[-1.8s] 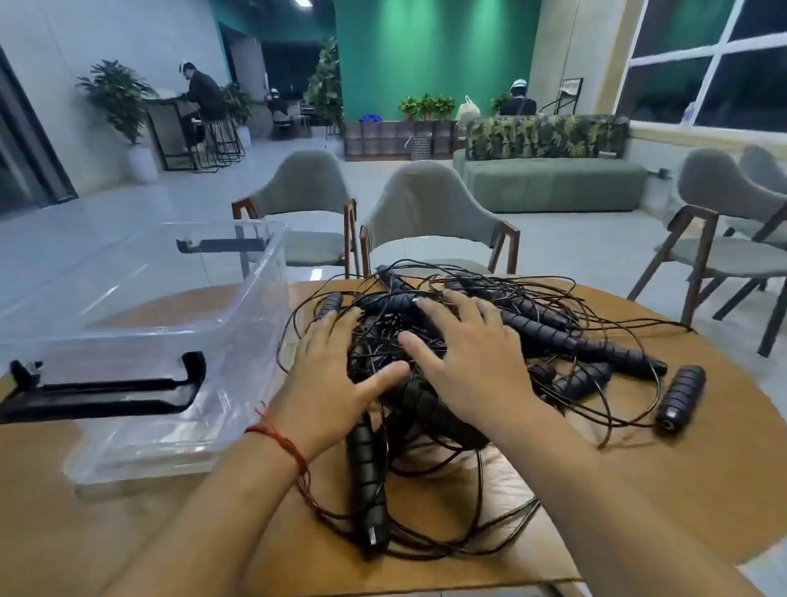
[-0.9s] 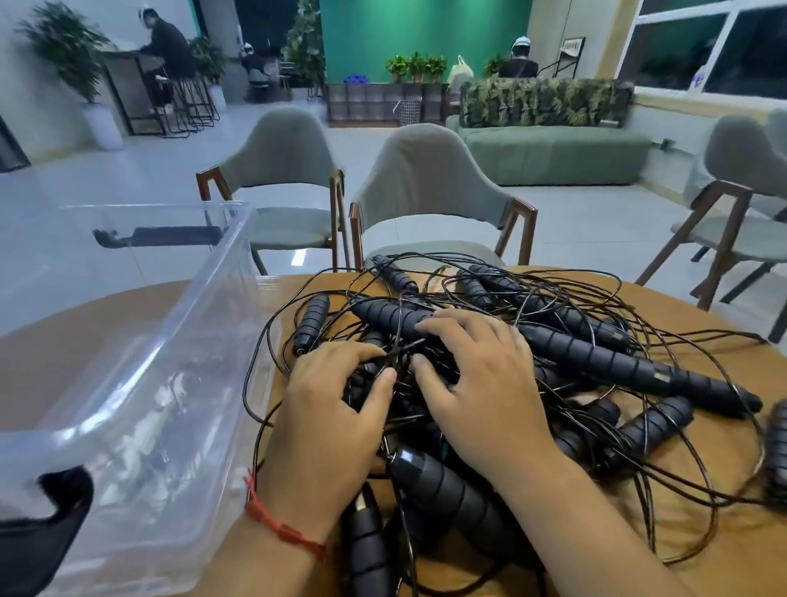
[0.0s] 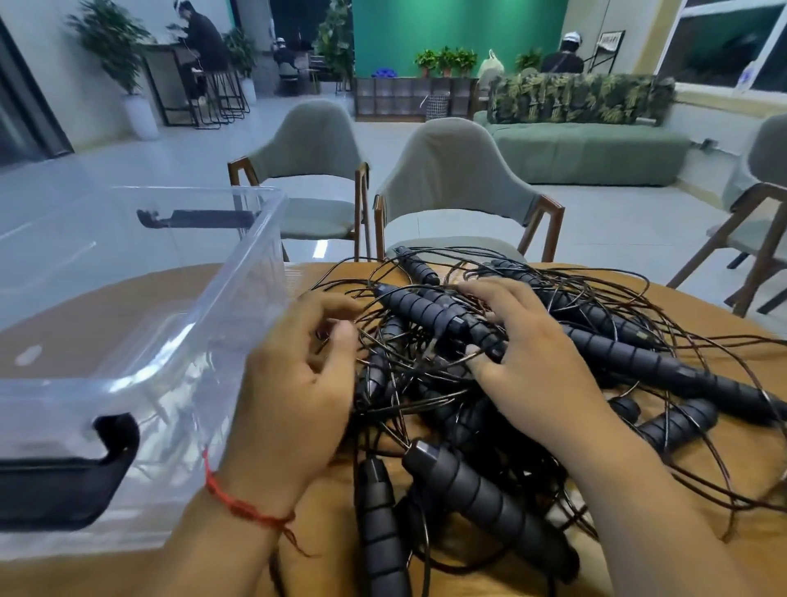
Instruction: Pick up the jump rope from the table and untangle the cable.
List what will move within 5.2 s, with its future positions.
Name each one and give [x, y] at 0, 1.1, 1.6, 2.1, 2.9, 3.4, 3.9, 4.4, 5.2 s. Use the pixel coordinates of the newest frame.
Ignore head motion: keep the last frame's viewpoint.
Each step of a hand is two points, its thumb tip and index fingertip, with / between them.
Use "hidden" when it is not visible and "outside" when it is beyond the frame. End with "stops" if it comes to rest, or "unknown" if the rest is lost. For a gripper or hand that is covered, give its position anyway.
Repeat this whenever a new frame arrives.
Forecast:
black jump rope with foam handles: [400, 345] [386, 334] [400, 301] [431, 332] [434, 293] [447, 348] [571, 412] [517, 373] [468, 329]
left hand: [352, 329]/[367, 310] [437, 369]/[412, 305] [268, 270]/[327, 289] [347, 299]/[363, 314] [358, 332]/[383, 306] [358, 398]/[419, 393] unknown
right hand: [468, 354]/[455, 289] [425, 336]/[411, 316] [530, 312]/[531, 312] [566, 301]/[565, 313] [488, 301]/[468, 283] [509, 286]/[492, 286] [623, 251]/[574, 266] [660, 247]/[629, 281] [638, 243]/[614, 262]

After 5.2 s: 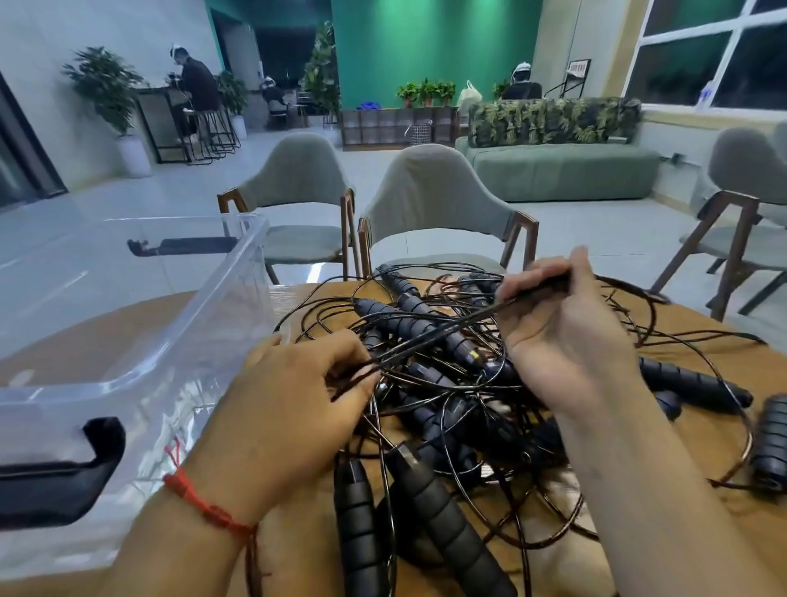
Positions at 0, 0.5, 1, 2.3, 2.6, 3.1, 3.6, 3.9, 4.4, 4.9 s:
black jump rope with foam handles: [437, 332] [392, 345] [432, 310] [405, 327] [392, 383] [409, 367] [429, 401] [444, 402] [420, 427] [465, 379]
left hand: [383, 368]/[370, 375] [375, 322]/[386, 331] [370, 354]/[365, 349] [409, 343]/[383, 281] [387, 328]/[420, 278] [265, 369]/[279, 285] [395, 372]/[402, 339] [362, 344]/[366, 339] [363, 336]/[371, 326] [342, 342]/[340, 341]
right hand: [580, 245]/[556, 262] [384, 317]/[359, 309] [555, 235]/[530, 252] [496, 248]/[427, 282] [464, 259]/[420, 301] [515, 243]/[478, 285] [485, 251]/[449, 296] [476, 250]/[431, 300] [379, 337]/[374, 340] [575, 216]/[552, 227]

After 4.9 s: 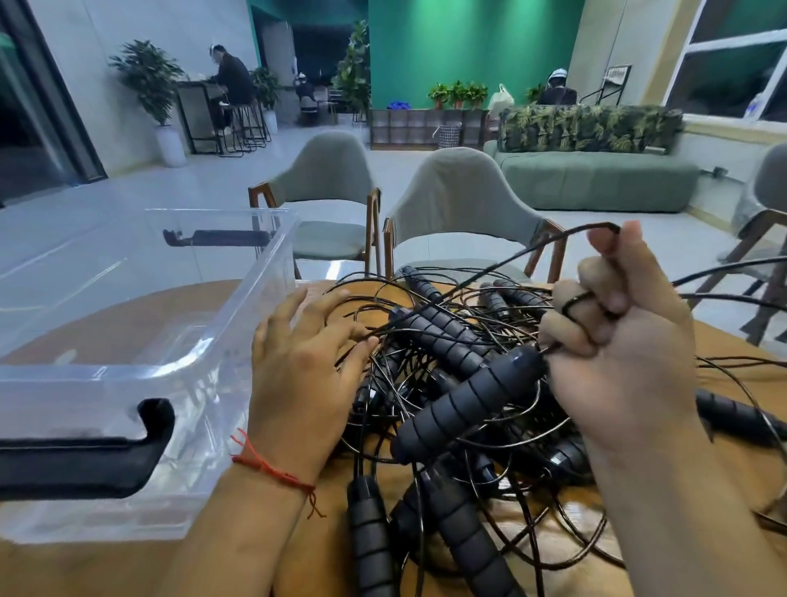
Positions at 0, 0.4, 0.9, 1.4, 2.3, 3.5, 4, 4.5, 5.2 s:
black jump rope with foam handles: [492, 388] [443, 430] [451, 421] [487, 411] [457, 429] [481, 417] [457, 430] [474, 414] [502, 401]
left hand: [369, 341]/[367, 340] [410, 331]/[401, 320] [408, 344]/[410, 315] [380, 325]/[385, 312] [423, 332]/[420, 317] [396, 320]/[395, 304] [424, 301]/[427, 290] [434, 360]/[431, 321] [343, 312]/[343, 321]
right hand: [619, 231]/[595, 241] [419, 361]/[413, 318] [514, 269]/[483, 298] [525, 255]/[504, 286] [437, 320]/[433, 346] [470, 323]/[487, 331] [427, 358]/[410, 359] [508, 271]/[494, 293] [616, 231]/[624, 279]

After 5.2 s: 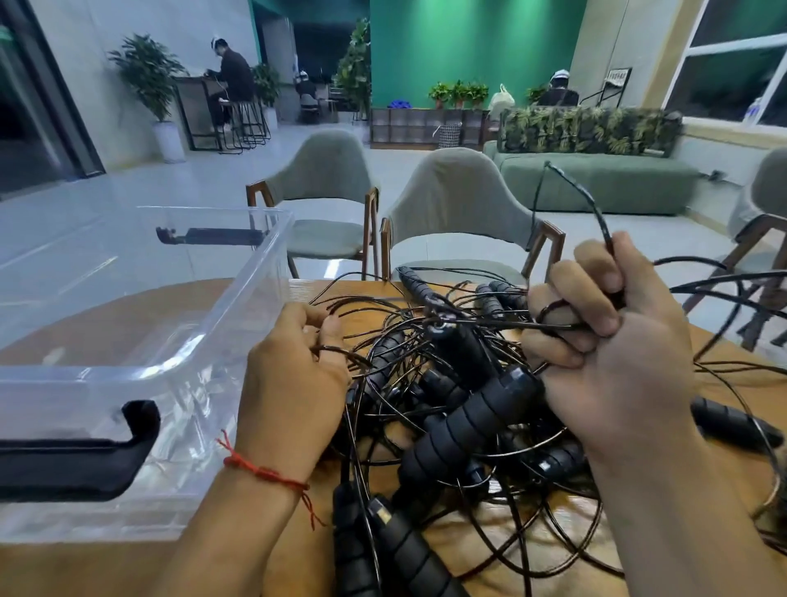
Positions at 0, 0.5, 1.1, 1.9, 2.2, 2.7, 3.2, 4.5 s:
black jump rope with foam handles: [492, 406] [503, 390] [505, 394] [504, 435] [519, 416] [623, 337] [701, 316] [638, 352]
left hand: [334, 314]/[334, 323] [386, 372]/[414, 269] [430, 348]/[457, 320] [367, 276]/[370, 209] [353, 318]/[363, 282] [411, 188]/[418, 249] [454, 62]/[418, 121] [771, 164]/[715, 265]
right hand: [607, 237]/[615, 286] [645, 235]/[643, 277] [630, 233]/[636, 281] [460, 306]/[456, 318] [612, 226]/[545, 290] outside/[752, 121] outside/[749, 91] [665, 34]/[648, 32]

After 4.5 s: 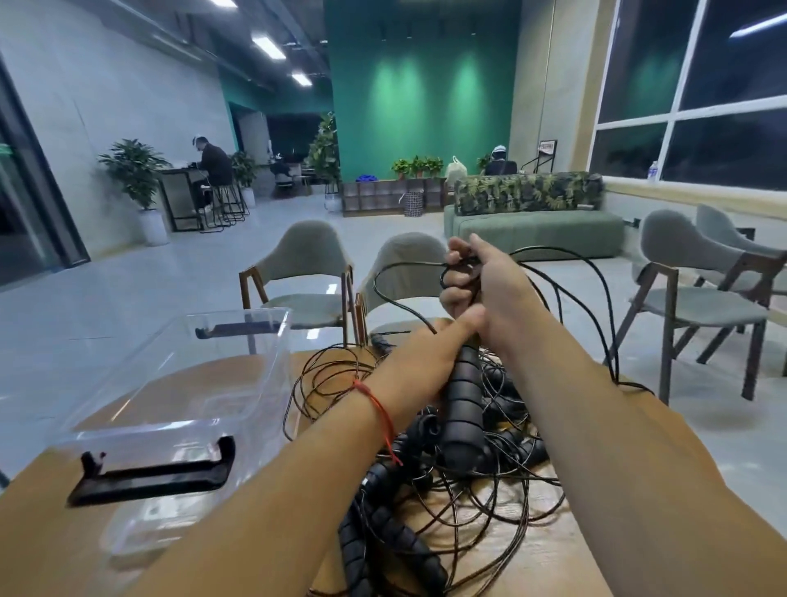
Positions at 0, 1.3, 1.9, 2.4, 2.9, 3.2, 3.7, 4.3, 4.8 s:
black jump rope with foam handles: [464, 382] [358, 327] [356, 327] [373, 406] [409, 419] [410, 387] [407, 379] [441, 410] [438, 413]
left hand: [478, 310]/[480, 343] [334, 286]/[348, 282] [317, 277]/[325, 264] [407, 327]/[428, 321] [386, 344]/[398, 344] [386, 320]/[400, 323] [402, 271]/[409, 265] [344, 216]/[354, 213] [346, 252]/[352, 267]
right hand: [466, 238]/[451, 246] [406, 246]/[420, 292] [469, 329]/[479, 341] [405, 249]/[396, 279] [396, 324]/[402, 362] [393, 366]/[390, 356] [413, 390]/[390, 366] [424, 415]/[427, 406] [433, 410]/[431, 407]

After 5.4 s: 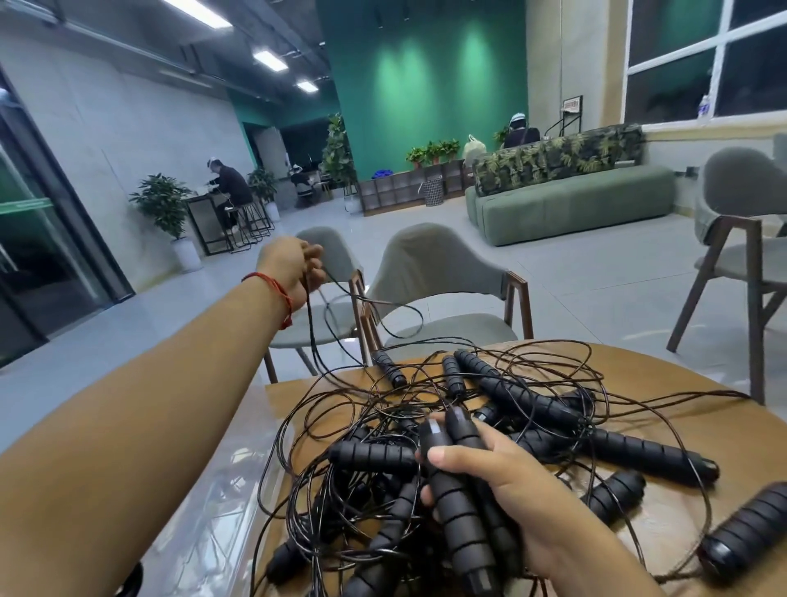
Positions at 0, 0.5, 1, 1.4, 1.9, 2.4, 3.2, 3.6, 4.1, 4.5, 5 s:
black jump rope with foam handles: [453, 474] [431, 455] [419, 385] [378, 429] [356, 478] [373, 419] [380, 397] [451, 404] [446, 412] [402, 428] [418, 392]
left hand: [307, 255]/[311, 248] [380, 297]/[367, 289] [385, 304]/[395, 299] [289, 215]/[294, 210] [330, 299]/[338, 307] [312, 289]/[322, 296] [348, 258]/[359, 257] [445, 372]/[445, 370] [458, 369]/[472, 417] [298, 258]/[309, 249] [221, 235]/[222, 227]
right hand: [423, 472]/[426, 436] [441, 406]/[466, 364] [436, 410]/[422, 450] [419, 500]/[432, 544] [414, 490]/[423, 535] [433, 438]/[422, 476] [439, 420]/[432, 413] [484, 363]/[441, 391] [443, 405]/[432, 430] [417, 448]/[437, 490] [471, 430]/[474, 474]

